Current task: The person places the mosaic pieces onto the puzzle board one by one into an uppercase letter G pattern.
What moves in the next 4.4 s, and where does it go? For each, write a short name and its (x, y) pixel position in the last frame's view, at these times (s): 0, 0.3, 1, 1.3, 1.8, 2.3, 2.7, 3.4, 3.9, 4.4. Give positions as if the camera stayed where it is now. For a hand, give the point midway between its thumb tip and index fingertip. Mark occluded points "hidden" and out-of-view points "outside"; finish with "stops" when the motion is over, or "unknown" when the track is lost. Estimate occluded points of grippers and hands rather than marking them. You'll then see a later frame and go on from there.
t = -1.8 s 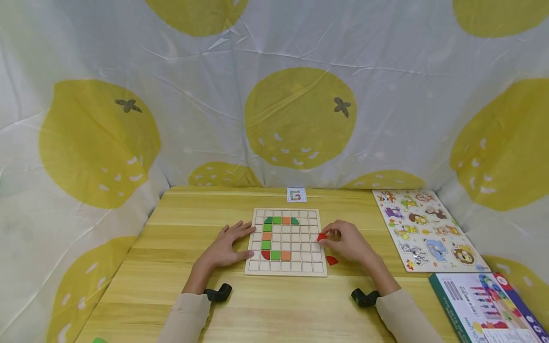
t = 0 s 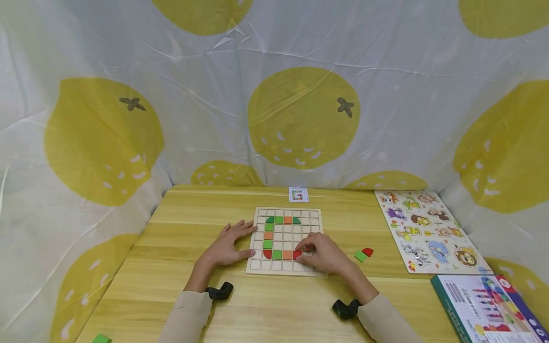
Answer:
light green square tile: (361, 256) (361, 256) (361, 256) (360, 256) (360, 256) (353, 252) (351, 249) (353, 247) (348, 241) (330, 237)
right hand: (291, 257) (293, 255) (319, 249) (336, 248) (351, 250) (345, 247) (347, 252) (350, 250) (345, 243) (327, 241)

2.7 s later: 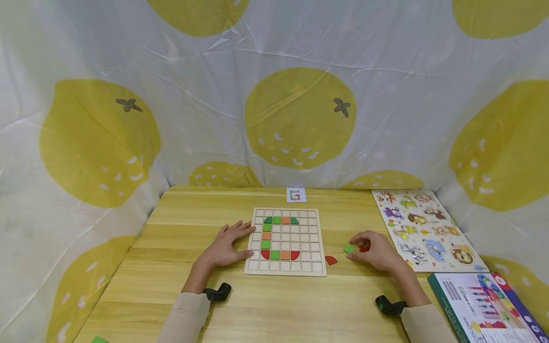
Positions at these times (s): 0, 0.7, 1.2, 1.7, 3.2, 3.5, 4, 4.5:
light green square tile: (349, 249) (350, 246) (345, 240) (328, 237) (295, 245) stops
right hand: (344, 251) (348, 249) (343, 243) (325, 240) (292, 248) (292, 248) (293, 246) (309, 244)

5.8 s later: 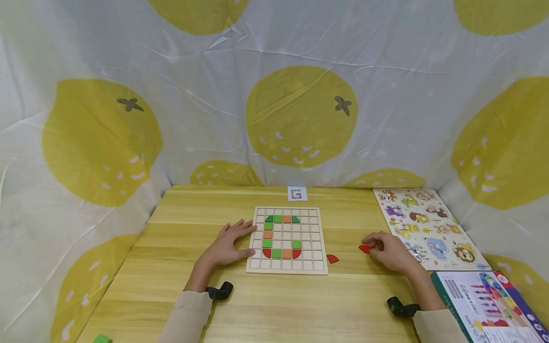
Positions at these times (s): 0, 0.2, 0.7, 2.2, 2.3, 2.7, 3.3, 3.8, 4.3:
red quarter-circle tile: (365, 249) (361, 246) (359, 243) (325, 235) (321, 235) (309, 236) (298, 234) stops
right hand: (361, 248) (357, 247) (352, 245) (320, 239) (316, 239) (304, 239) (292, 238) stops

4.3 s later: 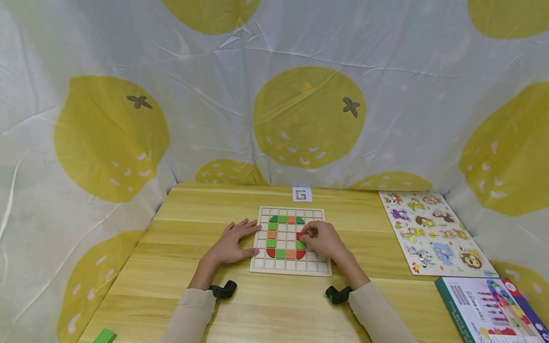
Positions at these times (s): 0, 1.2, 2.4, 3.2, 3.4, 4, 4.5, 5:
red quarter-circle tile: (337, 261) (337, 261) (335, 255) (334, 247) (331, 243) (315, 231) (301, 231) (293, 235)
right hand: (296, 238) (329, 248) (333, 257) (331, 250) (329, 246) (312, 234) (297, 234) (288, 237)

